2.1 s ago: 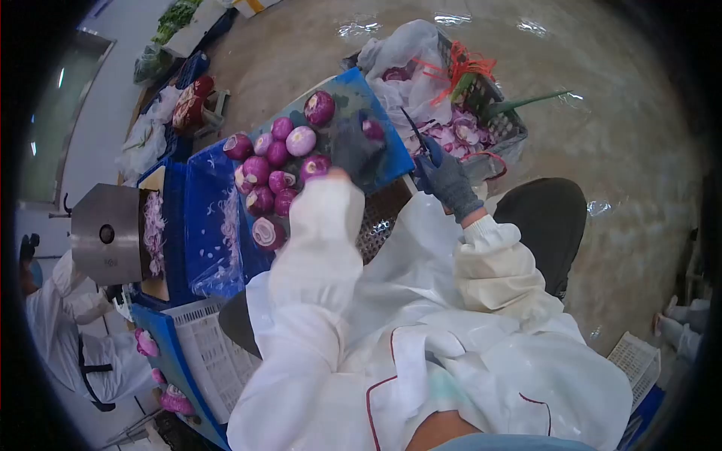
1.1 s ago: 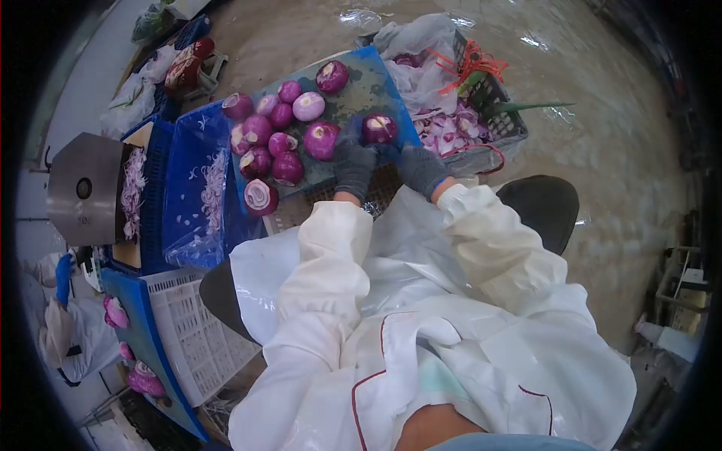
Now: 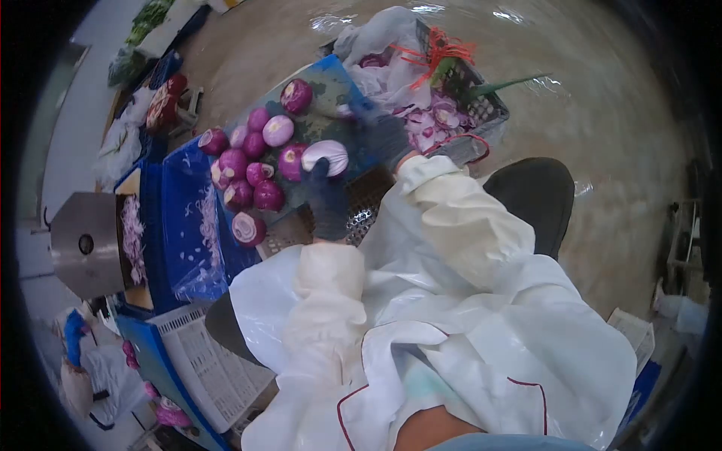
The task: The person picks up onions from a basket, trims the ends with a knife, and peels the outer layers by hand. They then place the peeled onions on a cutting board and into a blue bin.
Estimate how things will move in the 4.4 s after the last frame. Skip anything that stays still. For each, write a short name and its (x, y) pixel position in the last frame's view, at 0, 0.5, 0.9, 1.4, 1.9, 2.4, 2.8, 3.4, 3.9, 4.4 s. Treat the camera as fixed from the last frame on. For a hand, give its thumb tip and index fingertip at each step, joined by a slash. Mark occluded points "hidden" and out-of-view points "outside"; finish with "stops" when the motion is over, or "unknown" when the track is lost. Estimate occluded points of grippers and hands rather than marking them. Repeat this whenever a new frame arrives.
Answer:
knife with wooden handle: (410, 136) (415, 141) (419, 146) (421, 135) (461, 118) (473, 104) (472, 105) (470, 108) (498, 89) (491, 87)
red onion half: (325, 157) (353, 146) (380, 130) (405, 130) (420, 108) (424, 83) (246, 173) hidden hidden hidden
left hand: (322, 163)/(314, 147) (365, 153)/(345, 125) (396, 136)/(377, 111) (423, 138)/(409, 116) (439, 118)/(419, 84) (432, 97)/(427, 73) (249, 172)/(243, 148) (132, 317)/(121, 316) (305, 133)/(300, 123) (353, 138)/(341, 116)
right hand: (350, 126)/(349, 104) (399, 128)/(391, 110) (432, 157)/(423, 131) (432, 150)/(431, 131) (459, 126)/(446, 145) (466, 102)/(461, 99) (441, 114)/(438, 100) (464, 111)/(469, 99) (489, 97)/(500, 84) (485, 97)/(492, 83)

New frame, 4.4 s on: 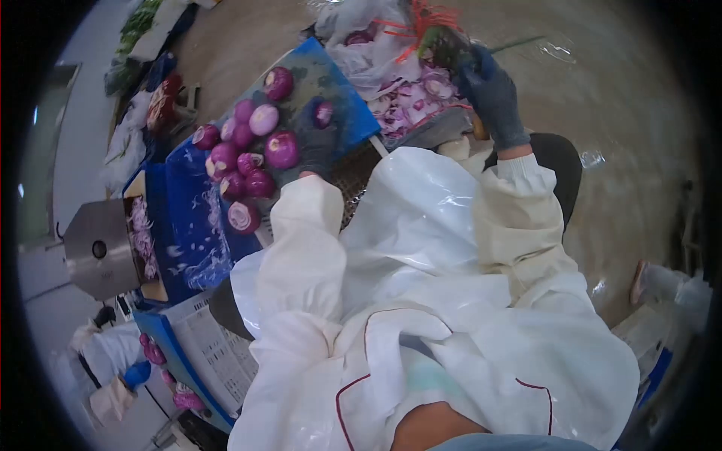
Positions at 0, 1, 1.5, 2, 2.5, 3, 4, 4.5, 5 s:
knife with wooden handle: (469, 52) (408, 81) (372, 102) (410, 88) (440, 92) (407, 102) (354, 122) (342, 133) (313, 138)
red onion half: (323, 114) (325, 91) (343, 92) (351, 75) (381, 56) (170, 227) hidden hidden hidden
purple onion, larger half: (281, 150) (281, 150) (281, 150) (281, 150) (281, 150) (281, 150) (284, 147) (307, 138) (306, 137)
left hand: (334, 119)/(319, 99) (302, 79)/(335, 73) (316, 79)/(347, 79) (327, 57)/(361, 61) (365, 43)/(384, 47) (164, 225)/(158, 214) (291, 153)/(280, 144) (297, 143)/(284, 140) (302, 138)/(292, 134)
right hand: (463, 64)/(470, 48) (394, 106)/(383, 85) (389, 116)/(376, 86) (411, 97)/(398, 113) (430, 62)/(415, 68) (416, 86)/(412, 76) (368, 134)/(363, 117) (346, 144)/(344, 133) (317, 153)/(329, 150)

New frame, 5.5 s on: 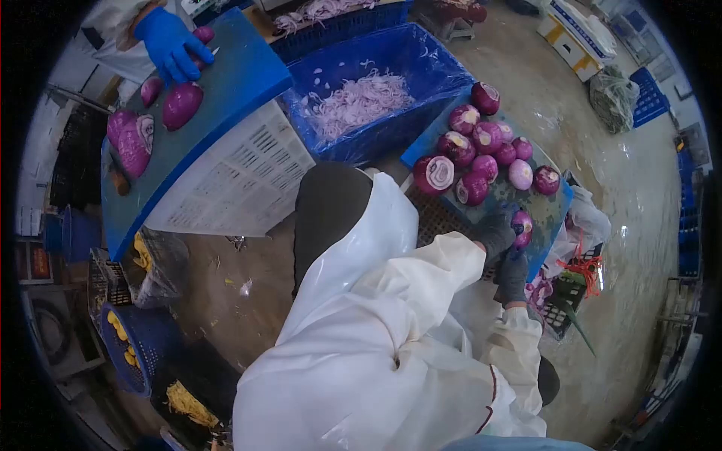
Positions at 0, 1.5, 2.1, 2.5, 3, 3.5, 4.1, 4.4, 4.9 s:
left hand: (520, 230)/(514, 204) (329, 113)/(323, 109) (356, 104)/(350, 100) (363, 132)/(364, 129) (348, 82)/(347, 77) (361, 133)/(358, 128) (346, 111)/(352, 110) (369, 137)/(365, 132) (348, 95)/(350, 95)
right hand: (511, 247)/(512, 254) (549, 252)/(545, 250) (550, 254)/(548, 252) (550, 259)/(550, 257) (549, 254)/(548, 253) (547, 258)/(548, 254) (542, 255)/(547, 248) (548, 257)/(548, 253) (549, 256)/(548, 254)

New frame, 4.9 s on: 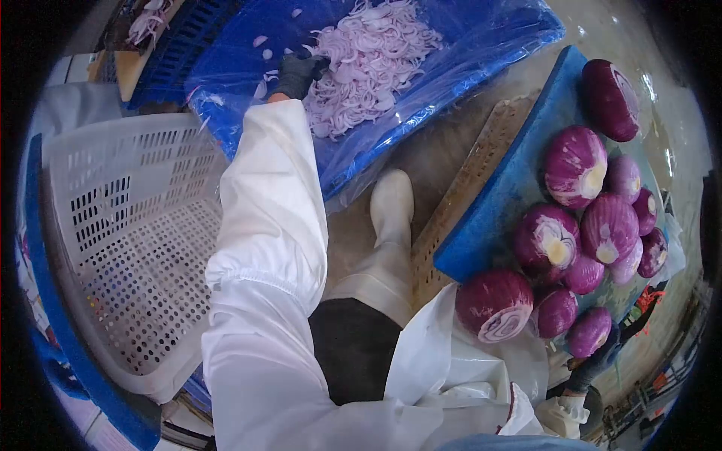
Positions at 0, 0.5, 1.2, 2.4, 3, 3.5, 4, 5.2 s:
knife with wooden handle: (628, 329) (627, 331) (625, 332) (627, 333) (624, 327) (629, 326) (620, 317) (581, 395)
handful of onion slices: hidden hidden hidden (358, 51) outside hidden hidden (109, 414)
left hand: (322, 63)/(326, 60) (354, 91)/(351, 87) (380, 103)/(380, 85) (359, 58)/(361, 54) outside unknown
right hand: (612, 340)/(613, 326) (612, 341)/(614, 325) (608, 341)/(613, 328) (610, 338)/(611, 326) (613, 336)/(613, 328) (614, 334)/(610, 324) (609, 326)/(608, 311) (575, 401)/(577, 389)

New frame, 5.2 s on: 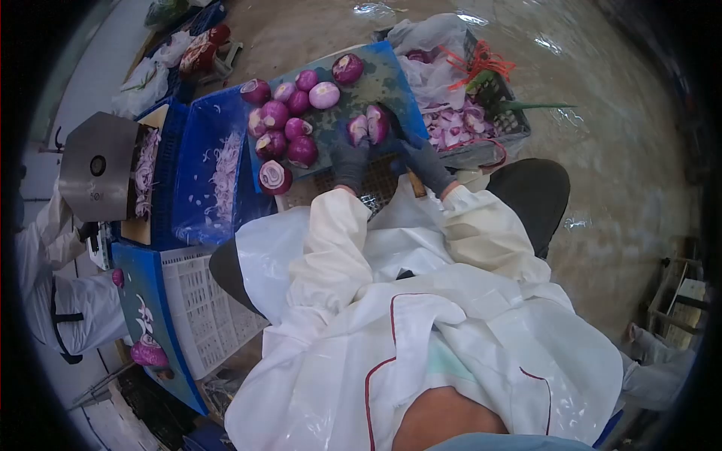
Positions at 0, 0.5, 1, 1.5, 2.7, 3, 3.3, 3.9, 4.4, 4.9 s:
knife with wooden handle: (399, 135) (410, 126) (434, 128) (444, 115) (474, 117) (463, 128) (459, 121) (443, 127) (437, 128) (451, 119)
purple onion, larger half: (358, 129) (368, 119) (414, 130) (421, 94) (156, 169) (133, 256) (129, 304) stops
purple onion, smaller half: (377, 123) (377, 123) (377, 123) (377, 123) (377, 123) (377, 123) (377, 123) (394, 116) (401, 117) (415, 107)
left hand: (368, 132)/(349, 120) (380, 127)/(362, 101) (427, 136)/(424, 116) (430, 106)/(420, 81) (161, 167)/(153, 157) (123, 260)/(118, 279) (220, 155)/(205, 160) (401, 126)/(387, 100) (413, 129)/(405, 105) (427, 124)/(419, 100)
right hand: (396, 141)/(393, 139) (413, 133)/(398, 142) (434, 140)/(424, 153) (451, 139)/(454, 110) (465, 124)/(462, 117) (460, 127)/(457, 122) (453, 129)/(449, 120) (441, 133)/(434, 134) (436, 134)/(425, 142) (449, 130)/(446, 115)

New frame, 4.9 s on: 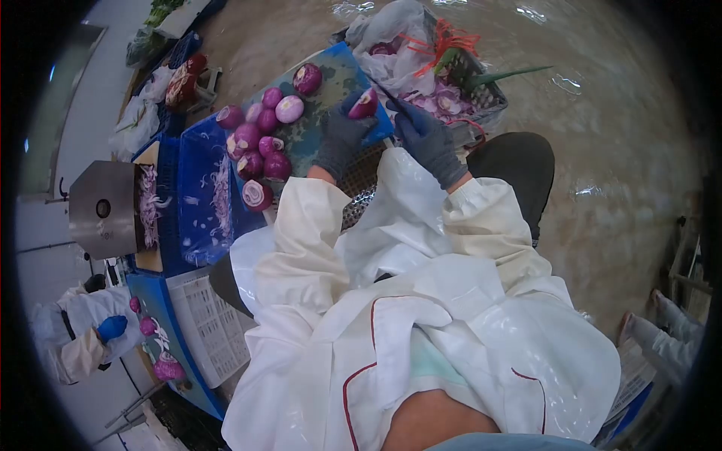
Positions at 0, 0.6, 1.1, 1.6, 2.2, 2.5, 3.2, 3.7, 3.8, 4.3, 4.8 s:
knife with wooden handle: (399, 109) (406, 98) (431, 128) (418, 121) (404, 113) (403, 114) (359, 133) (355, 137) (360, 135) (389, 123) (338, 137)
purple onion, smaller half: (363, 105) (399, 100) (273, 117) (133, 304) (146, 320) (146, 320) (146, 320) (146, 320) (146, 320) (146, 320) hidden
dark red onion with cut top: (256, 195) (256, 195) (256, 195) (256, 195) (258, 188) (270, 166) (336, 123) (332, 126) (327, 130) (321, 131) (318, 130)
left hand: (377, 119)/(366, 97) (401, 110)/(386, 95) (278, 134)/(287, 121) (136, 299)/(132, 307) (277, 193)/(238, 180) (295, 171)/(252, 153) (342, 137)/(323, 121) (336, 137)/(321, 122) (334, 136)/(319, 121) (321, 130)/(321, 122) (299, 123)/(319, 112)
right hand: (399, 121)/(394, 106) (415, 116)/(414, 93) (425, 117)/(423, 112) (408, 122)/(407, 117) (403, 127)/(405, 106) (397, 129)/(402, 112) (363, 143)/(369, 134) (365, 155)/(367, 152) (374, 168)/(377, 166) (383, 134)/(385, 135) (363, 153)/(346, 127)

